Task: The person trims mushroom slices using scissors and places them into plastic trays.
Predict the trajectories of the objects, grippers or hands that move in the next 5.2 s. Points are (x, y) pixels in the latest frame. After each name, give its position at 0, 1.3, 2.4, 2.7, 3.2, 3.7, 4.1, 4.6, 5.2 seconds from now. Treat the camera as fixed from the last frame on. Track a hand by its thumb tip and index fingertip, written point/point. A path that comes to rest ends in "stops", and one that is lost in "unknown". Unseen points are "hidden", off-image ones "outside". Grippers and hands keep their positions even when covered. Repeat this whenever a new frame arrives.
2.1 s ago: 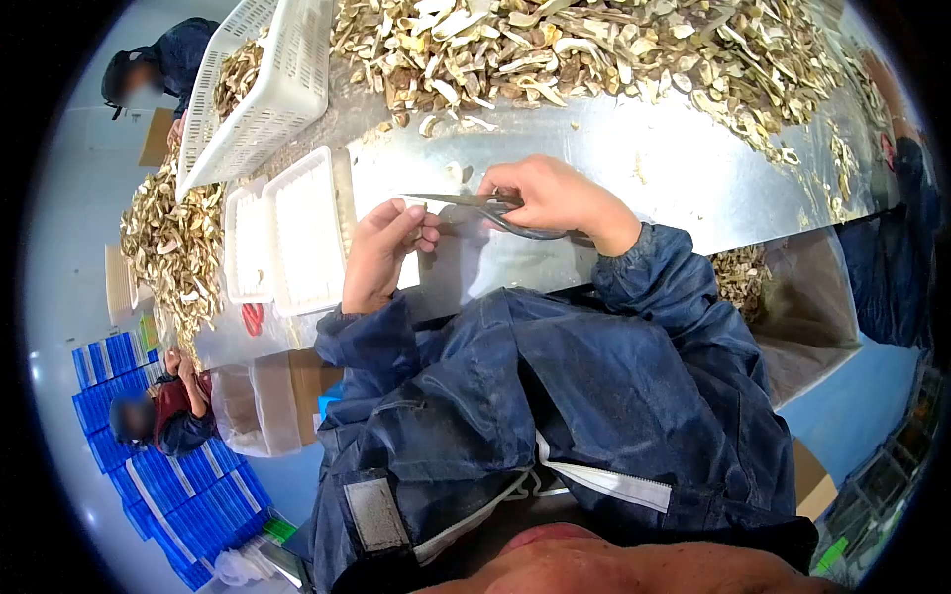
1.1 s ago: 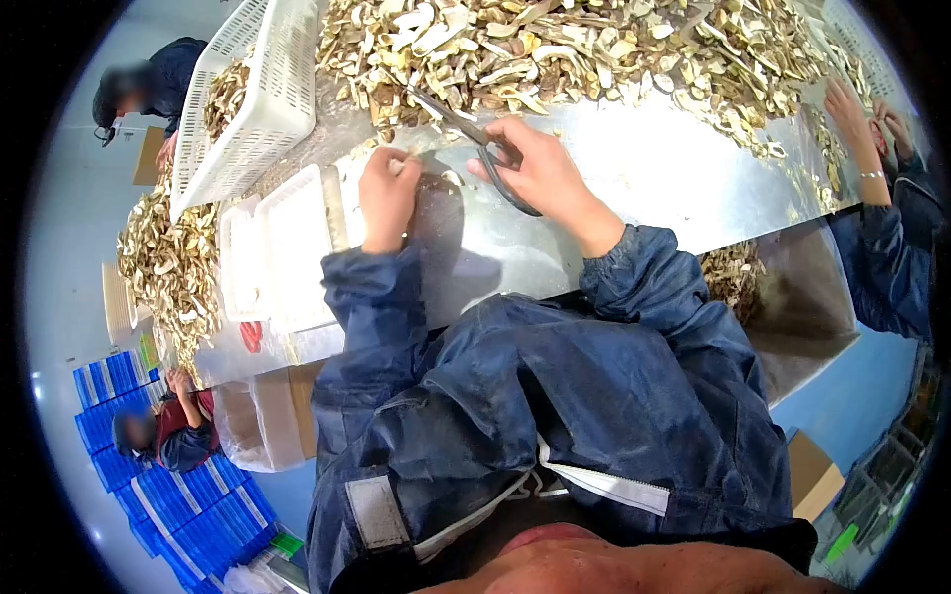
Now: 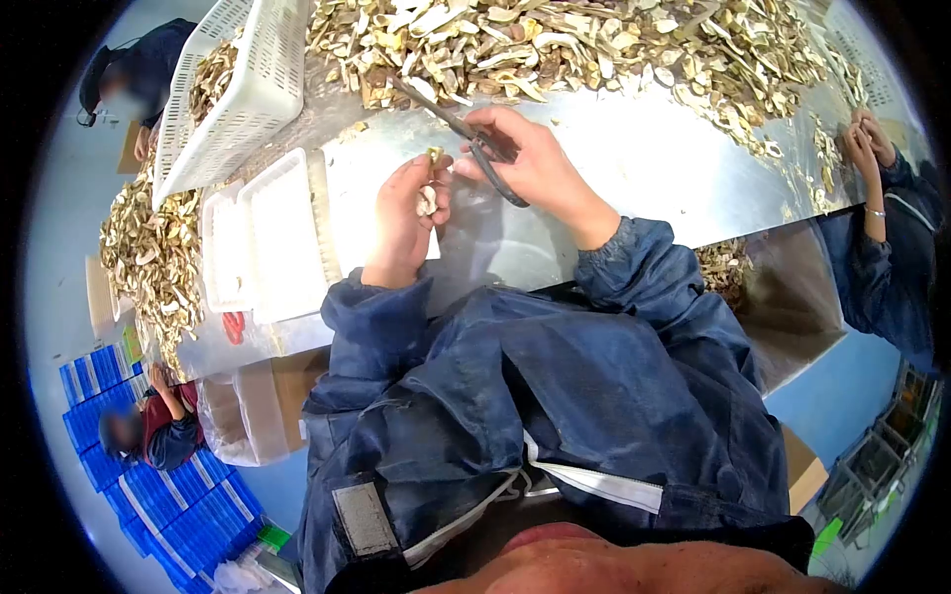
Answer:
dark metal scissors: (467, 135) (480, 138) (488, 132) (494, 131) (492, 130) (491, 131) (487, 137) stops
small bunch of mushroom bits: (428, 196) (447, 176) (310, 234) (300, 241) (286, 251) stops
long yellow mushroom slice: hidden hidden hidden hidden (374, 123) (361, 186) (384, 217) (385, 203) (381, 201)
left hand: (420, 156)/(443, 161) (463, 176)/(453, 154) (296, 215)/(300, 197) (312, 175)/(290, 160) (381, 125)/(378, 112) (369, 191)/(365, 178) (365, 217)/(363, 202) (394, 214)/(393, 203) (379, 213)/(373, 192)
right hand: (457, 166)/(466, 127) (465, 163)/(467, 126) (464, 151)/(481, 119) (467, 142)/(484, 116) (469, 142)/(484, 116) (464, 143)/(479, 117) (465, 150)/(475, 123) stops

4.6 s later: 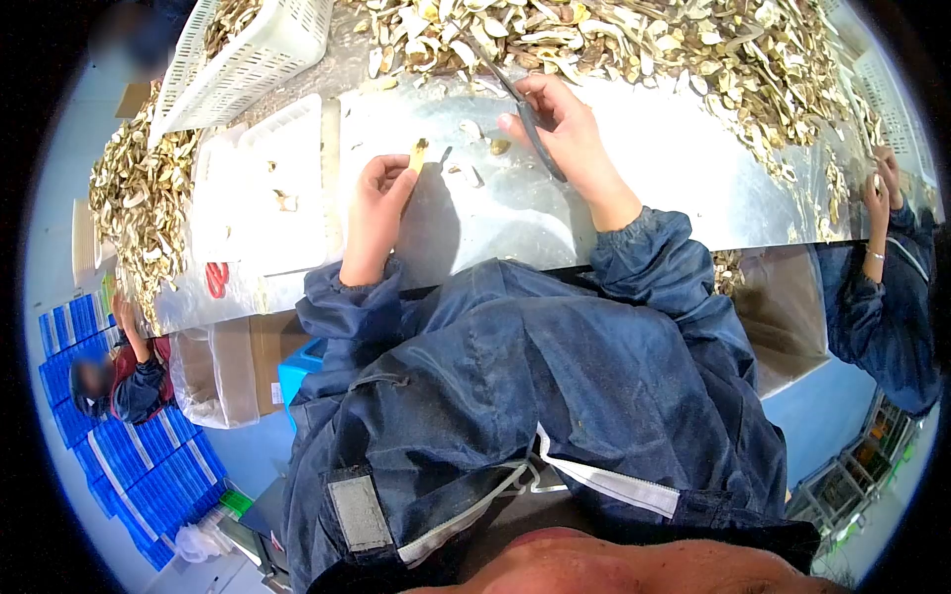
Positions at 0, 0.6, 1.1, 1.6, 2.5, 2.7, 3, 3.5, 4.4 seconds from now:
dark metal scissors: (523, 107) (526, 110) (524, 110) (519, 114) (517, 112) (516, 109) (518, 106) (489, 133) (501, 236)
long yellow mushroom slice: (418, 154) (414, 151) (414, 151) (414, 151) (458, 146) (481, 173) stops
curved white mushroom piece: (468, 175) (468, 175) (468, 179) (411, 176) hidden hidden hidden hidden hidden
pale mushroom slice: hidden hidden hidden hidden hidden hidden (379, 58) (398, 111) (447, 205)
left hand: (413, 172)/(412, 162) (397, 169)/(392, 147) (478, 176)/(472, 151) (429, 180)/(416, 142) (445, 149)/(450, 139) (390, 85)/(381, 78) (374, 66)/(366, 68) (392, 124)/(395, 112) (448, 198)/(449, 211)
right hand: (498, 121)/(514, 96) (501, 122)/(514, 96) (498, 124)/(517, 95) (494, 131)/(509, 101) (496, 130)/(511, 102) (494, 127)/(513, 99) (497, 125)/(516, 96) (476, 168)/(497, 133) (490, 262)/(515, 234)

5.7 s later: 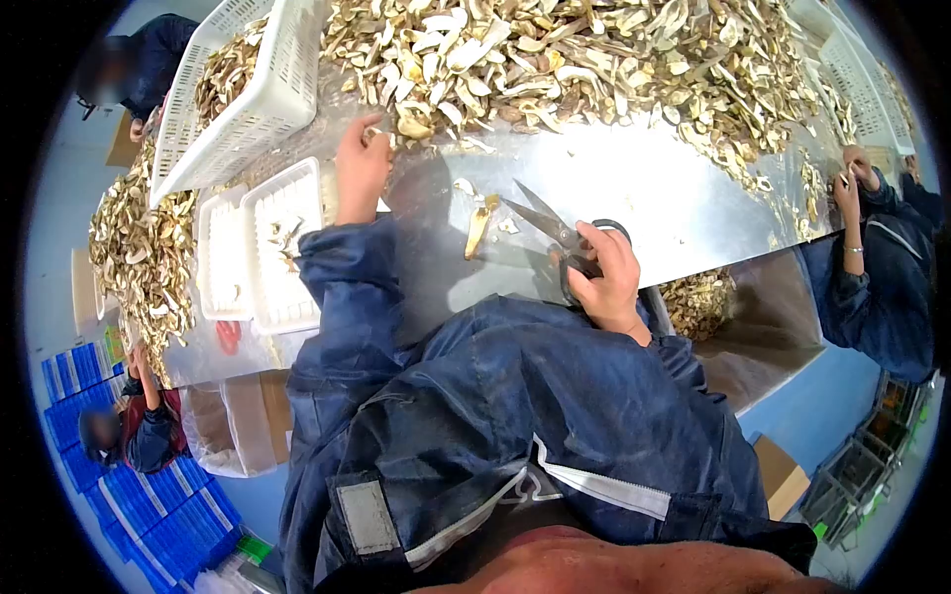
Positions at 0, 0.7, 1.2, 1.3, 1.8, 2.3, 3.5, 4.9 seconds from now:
dark metal scissors: (565, 235) (561, 238) (560, 241) (561, 240) (563, 244) (520, 257) (574, 228) (527, 248)
small brown mushroom pieces: hidden (428, 161) (367, 202) (381, 187) (397, 215) (418, 250) hidden hidden
yellow oval mushroom slice: hidden hidden (405, 165) (405, 165) (417, 198) (433, 211) hidden hidden
left hand: (382, 132)/(383, 123) (440, 162)/(427, 157) (344, 173)/(358, 181) (376, 154)/(382, 151) (415, 188)/(411, 193) (413, 217)/(407, 210) (279, 222)/(271, 208) (449, 211)/(444, 195)
right hand: (569, 264)/(581, 227) (566, 268)/(575, 228) (565, 270)/(574, 230) (566, 269)/(573, 229) (566, 269)/(575, 233) (509, 294)/(528, 250) (560, 253)/(581, 226) (517, 282)/(535, 236)

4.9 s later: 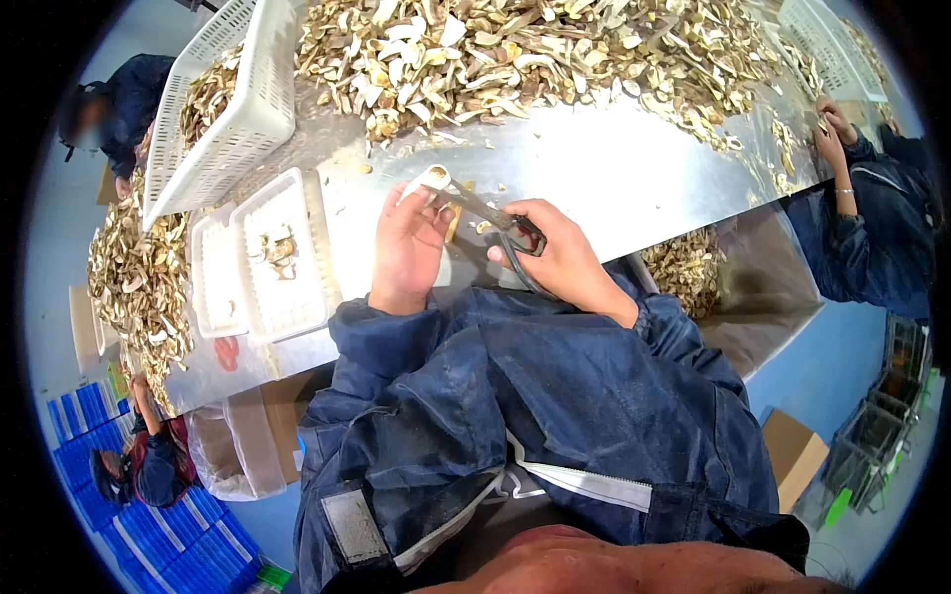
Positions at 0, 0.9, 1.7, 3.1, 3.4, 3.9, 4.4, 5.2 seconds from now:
dark metal scissors: (499, 221) (513, 229) (601, 184) (578, 209) (543, 231) (533, 238) (536, 237) (561, 229)
white mushroom slice with round cap: (428, 181) (465, 205) (342, 202) hidden hidden hidden hidden hidden
long cream mushroom slice: hidden hidden hidden (453, 173) (452, 174) (464, 185) (469, 187) (479, 199)
left hand: (422, 194)/(416, 181) (460, 193)/(461, 191) (326, 193)/(339, 177) (450, 180)/(445, 182) (455, 186)/(446, 173) (461, 193)/(460, 175) (466, 192)/(460, 189) (466, 191)/(471, 186)
right hand: (493, 255)/(506, 211) (513, 254)/(526, 229) (589, 195)/(587, 193) (559, 223)/(568, 213) (531, 265)/(550, 227) (526, 269)/(539, 240) (525, 267)/(538, 236) (548, 241)/(560, 224)

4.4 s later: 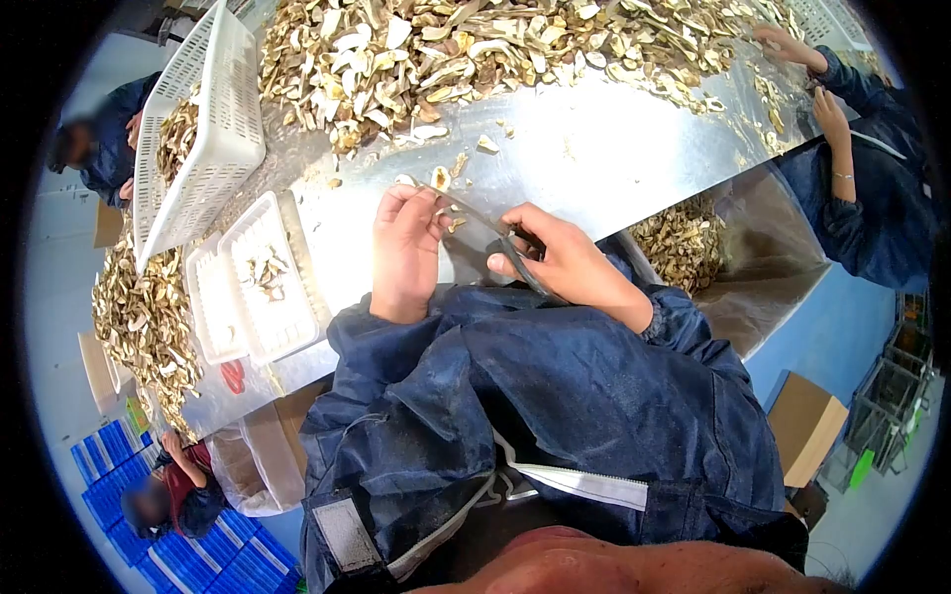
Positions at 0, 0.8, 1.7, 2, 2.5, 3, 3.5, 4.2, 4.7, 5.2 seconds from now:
dark metal scissors: (501, 232) (529, 219) (570, 169) stops
tan mushroom piece: hidden hidden (433, 131) (434, 133) (438, 161) (433, 157) hidden hidden hidden hidden
left hand: (424, 195)/(418, 193) (426, 194)/(431, 187) (395, 131)/(405, 128) (430, 130)/(421, 122) (402, 132)/(406, 136) (436, 164)/(429, 166) (419, 124)/(421, 125) (444, 154)/(429, 151) (396, 152)/(403, 143) (435, 117)/(426, 108)
right hand: (491, 265)/(506, 230) (515, 234)/(529, 214) (556, 180)/(559, 178) stops

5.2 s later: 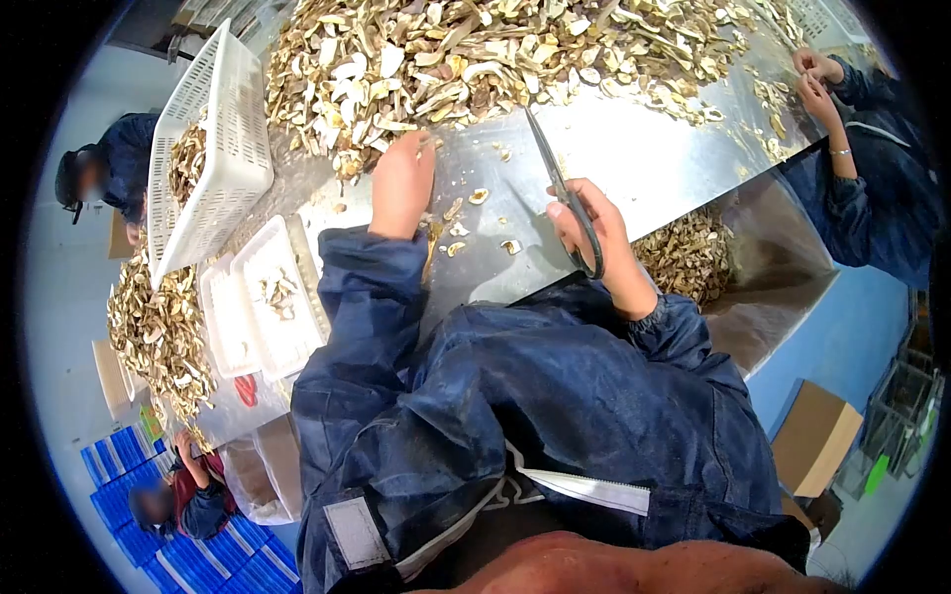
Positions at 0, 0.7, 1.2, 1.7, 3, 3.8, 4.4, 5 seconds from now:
dark metal scissors: (562, 190) (561, 191) (555, 190) (558, 191) (461, 267) (472, 258) (492, 229) (492, 228)
brown mushroom stem piece: (426, 146) (411, 189) hidden hidden hidden hidden hidden hidden
small cream mushroom piece: hidden hidden hidden hidden (378, 256) (359, 281) hidden hidden
thin brown mushroom piece: hidden hidden hidden hidden (352, 240) (352, 240) (358, 239) (362, 257)
left hand: (431, 143)/(422, 135) (401, 183)/(400, 182) (269, 269)/(258, 264) (350, 193)/(342, 176) (375, 259)/(374, 256) (350, 270)/(359, 267) (359, 245)/(363, 247) (371, 255)/(365, 251)
right hand: (548, 209)/(552, 202) (547, 208)/(550, 199) (543, 204)/(545, 196) (546, 205)/(546, 197) (459, 305)/(464, 261) (465, 284)/(480, 262) (483, 253)/(492, 242) (484, 251)/(491, 239)

